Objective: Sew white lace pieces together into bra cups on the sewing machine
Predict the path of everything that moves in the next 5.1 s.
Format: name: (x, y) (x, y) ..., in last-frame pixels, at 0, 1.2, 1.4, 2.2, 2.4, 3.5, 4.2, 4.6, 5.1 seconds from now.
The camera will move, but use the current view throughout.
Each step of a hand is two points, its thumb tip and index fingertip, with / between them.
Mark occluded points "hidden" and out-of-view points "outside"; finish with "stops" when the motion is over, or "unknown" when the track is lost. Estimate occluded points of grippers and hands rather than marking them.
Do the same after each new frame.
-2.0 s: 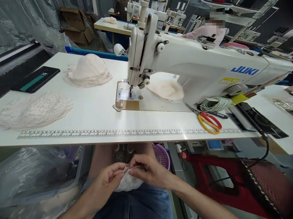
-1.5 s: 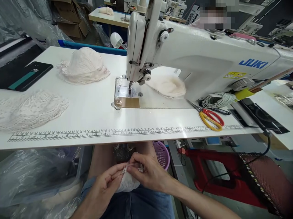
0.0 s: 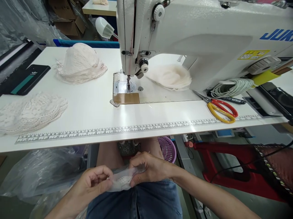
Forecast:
white lace bra cup: (122, 180) (123, 185) (123, 183) (124, 185) (122, 185) (128, 184) (124, 181) (126, 181) (127, 186)
white lace bra cup: (121, 183) (123, 188) (122, 187) (123, 189) (122, 189) (128, 188) (123, 186) (125, 187) (126, 191)
left hand: (116, 179)/(115, 182) (122, 186)/(121, 189) (119, 184)/(116, 189) (115, 191)/(115, 197) (120, 194)/(120, 191) (122, 192)/(119, 195) (119, 188)/(111, 195) (121, 188)/(115, 195) (123, 190)/(124, 199)
right hand: (130, 188)/(130, 181) (132, 190)/(130, 183) (134, 189)/(133, 183) (134, 186)/(130, 185) (132, 187)/(129, 187) (139, 189)/(137, 182) (142, 185)/(134, 174) (140, 174)/(137, 174) (140, 183)/(135, 181)

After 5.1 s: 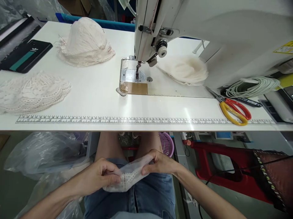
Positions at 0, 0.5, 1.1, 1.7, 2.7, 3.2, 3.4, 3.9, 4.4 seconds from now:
white lace bra cup: (128, 175) (126, 180) (127, 178) (126, 177) (124, 183) (120, 162) (116, 121) (150, 109) (148, 107)
white lace bra cup: (127, 179) (125, 184) (127, 182) (126, 181) (122, 187) (100, 167) (82, 121) (74, 101) (74, 101)
left hand: (125, 180)/(124, 187) (125, 183)/(124, 192) (122, 187)/(127, 187) (123, 187)/(124, 190) (123, 184)/(121, 187) (113, 137)/(100, 153) (98, 96)/(78, 109) (152, 140)/(157, 128) (129, 119)/(143, 119)
right hand: (143, 175)/(136, 171) (135, 180)/(131, 176) (140, 183)/(136, 178) (136, 183)/(134, 180) (136, 181)/(134, 178) (138, 144)/(144, 154) (146, 105)/(157, 118) (175, 111)/(179, 122) (159, 115)/(159, 119)

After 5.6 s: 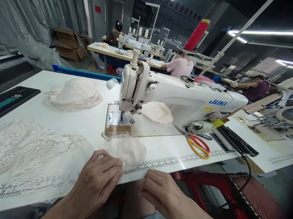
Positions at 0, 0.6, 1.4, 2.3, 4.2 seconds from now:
white lace bra cup: (125, 154) (122, 153) (123, 154) (124, 153) (118, 128)
left hand: (121, 168)/(127, 171) (119, 172)/(119, 181) (121, 172)/(128, 173) (121, 172)/(129, 169) (124, 147)/(121, 141)
right hand: (142, 193)/(141, 193) (124, 175)/(124, 174) (172, 192)/(177, 200) (136, 173)/(134, 178) (124, 131)/(125, 124)

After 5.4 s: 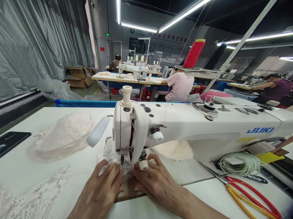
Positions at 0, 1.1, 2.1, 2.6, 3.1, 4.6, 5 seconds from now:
white lace bra cup: (120, 165) (118, 163) (85, 167) (17, 175) hidden hidden hidden
white lace bra cup: (46, 198) (46, 198) (46, 198) (46, 198) (46, 198) (46, 198) (68, 207)
left hand: (122, 175)/(124, 171) (119, 188)/(121, 180) unknown
right hand: (134, 183)/(133, 176) (138, 176)/(141, 179) (136, 170)/(138, 168) unknown

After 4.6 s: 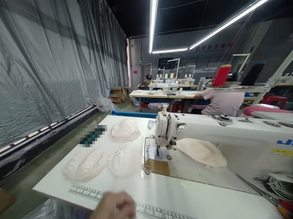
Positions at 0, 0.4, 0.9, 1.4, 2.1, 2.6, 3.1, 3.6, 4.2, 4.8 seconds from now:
white lace bra cup: (126, 162) (131, 166) (146, 199) outside outside outside outside outside outside outside

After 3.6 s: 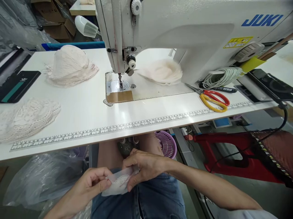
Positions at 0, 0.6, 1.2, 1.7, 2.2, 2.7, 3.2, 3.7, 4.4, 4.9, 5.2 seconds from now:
white lace bra cup: (119, 182) (122, 180) (121, 183) (118, 184) (127, 184) (122, 180) (125, 181) (125, 182) (122, 186) (123, 180) (124, 180)
white lace bra cup: (118, 185) (123, 183) (122, 187) (119, 187) (127, 188) (120, 187) (123, 188) (124, 188) (127, 189) (130, 185) (129, 185)
left hand: (115, 179)/(114, 189) (120, 185)/(117, 190) (119, 187)/(118, 191) (116, 184)/(115, 191) (121, 186)/(119, 194) (116, 183)/(109, 195) (116, 186)/(108, 199) (116, 189)/(110, 201) (122, 186)/(117, 195) (121, 185)/(123, 183) (122, 183)/(121, 185)
right hand: (128, 194)/(128, 180) (133, 186)/(134, 177) (134, 190)/(131, 181) (131, 188)/(128, 184) (138, 194)/(134, 185) (142, 184)/(134, 173) (139, 174)/(136, 174) (137, 165)/(134, 171) (127, 191)/(128, 184) (129, 184)/(129, 181) (132, 185)/(131, 182)

